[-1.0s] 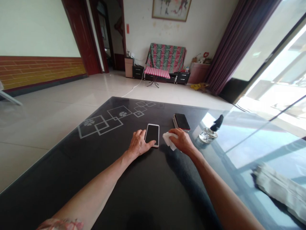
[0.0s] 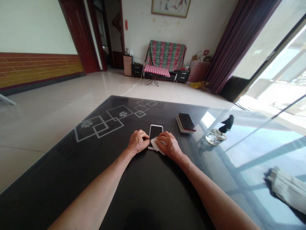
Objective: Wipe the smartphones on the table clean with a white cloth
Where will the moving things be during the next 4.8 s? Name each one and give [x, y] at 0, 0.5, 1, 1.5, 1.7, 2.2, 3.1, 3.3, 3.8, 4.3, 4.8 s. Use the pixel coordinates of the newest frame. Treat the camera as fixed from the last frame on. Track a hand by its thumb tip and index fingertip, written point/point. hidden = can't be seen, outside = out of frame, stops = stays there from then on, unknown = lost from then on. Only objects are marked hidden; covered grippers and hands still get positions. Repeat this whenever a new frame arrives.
small white cloth: [156, 144] [154, 132] [155, 144] [151, 129] [153, 134] [154, 134] [156, 134] hidden hidden hidden [167, 125]
right hand: [157, 141]/[155, 141] [155, 129]/[153, 128] [156, 140]/[153, 140] [152, 127]/[150, 127] [154, 131]/[151, 131] [152, 135]/[151, 135] [151, 128]/[150, 129] [152, 131]/[151, 132] [152, 129]/[151, 130] stops

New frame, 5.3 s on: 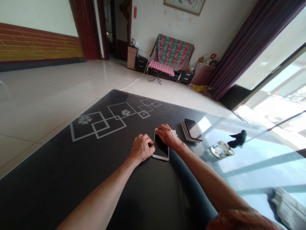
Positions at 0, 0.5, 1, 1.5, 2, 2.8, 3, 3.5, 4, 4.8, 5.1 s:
small white cloth: [175, 133] [174, 131] [174, 134] [173, 135] [174, 141] [174, 147] [175, 146] [174, 148] [175, 152] [181, 155] [175, 154]
left hand: [152, 146]/[153, 146] [152, 145]/[153, 146] [152, 145]/[153, 146] [152, 145]/[154, 145] [150, 145]/[153, 145] [146, 142]/[153, 142] stops
right hand: [157, 131]/[155, 134] [157, 129]/[156, 132] [156, 131]/[155, 135] [155, 135]/[155, 138] [155, 140]/[154, 143] [154, 148]/[152, 150] [155, 146]/[153, 149] [154, 151]/[152, 154] [154, 155]/[152, 157] [161, 157]/[158, 158] [154, 157]/[151, 158]

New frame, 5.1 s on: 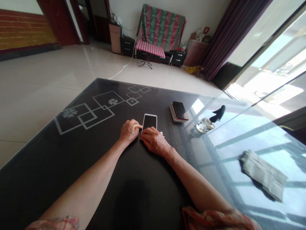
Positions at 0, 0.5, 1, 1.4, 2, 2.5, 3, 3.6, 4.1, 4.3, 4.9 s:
small white cloth: [162, 134] [166, 135] [172, 135] [168, 136] [162, 137] [157, 139] [159, 133] [159, 128] [157, 124] [156, 121] [154, 124]
right hand: [142, 139]/[140, 140] [147, 138]/[145, 140] [154, 139]/[153, 141] [159, 137]/[158, 140] [153, 138]/[151, 139] [155, 133]/[154, 135] [157, 128]/[155, 129] [157, 122]/[157, 127] [155, 119]/[154, 121] [154, 115]/[154, 119] [153, 119]/[152, 122]

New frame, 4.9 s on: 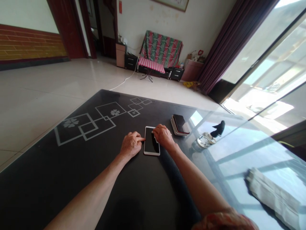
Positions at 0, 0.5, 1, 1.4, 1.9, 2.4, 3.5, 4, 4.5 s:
small white cloth: [155, 137] [153, 144] [152, 133] [149, 142] [148, 136] [149, 130] [168, 149] [165, 145] [154, 150]
right hand: [154, 131]/[153, 134] [152, 139]/[150, 142] [151, 128]/[150, 130] [148, 138]/[147, 141] [147, 135]/[146, 137] [148, 127]/[146, 130] [150, 147]/[147, 146] [150, 142]/[148, 142] [147, 148]/[144, 149]

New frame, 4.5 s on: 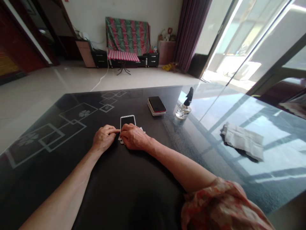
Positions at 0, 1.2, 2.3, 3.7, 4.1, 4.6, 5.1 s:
small white cloth: [131, 137] [133, 137] [130, 126] [124, 126] [124, 130] [126, 138] [127, 139]
right hand: [121, 137]/[121, 139] [124, 139]/[125, 141] [130, 124]/[131, 127] [121, 121]/[122, 124] [121, 125]/[122, 128] [124, 134]/[124, 137] [125, 135]/[125, 138]

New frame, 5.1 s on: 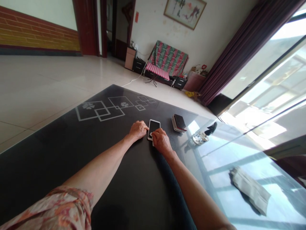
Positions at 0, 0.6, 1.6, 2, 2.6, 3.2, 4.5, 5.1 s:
small white cloth: [153, 138] [152, 139] [150, 136] [156, 125] [156, 141] [152, 133] [155, 124] [153, 137]
right hand: [153, 134]/[151, 137] [152, 134]/[150, 137] [150, 134]/[147, 135] [157, 123]/[155, 124] [157, 137]/[154, 138] [154, 131]/[151, 133] [156, 121]/[154, 124] [154, 133]/[151, 135]

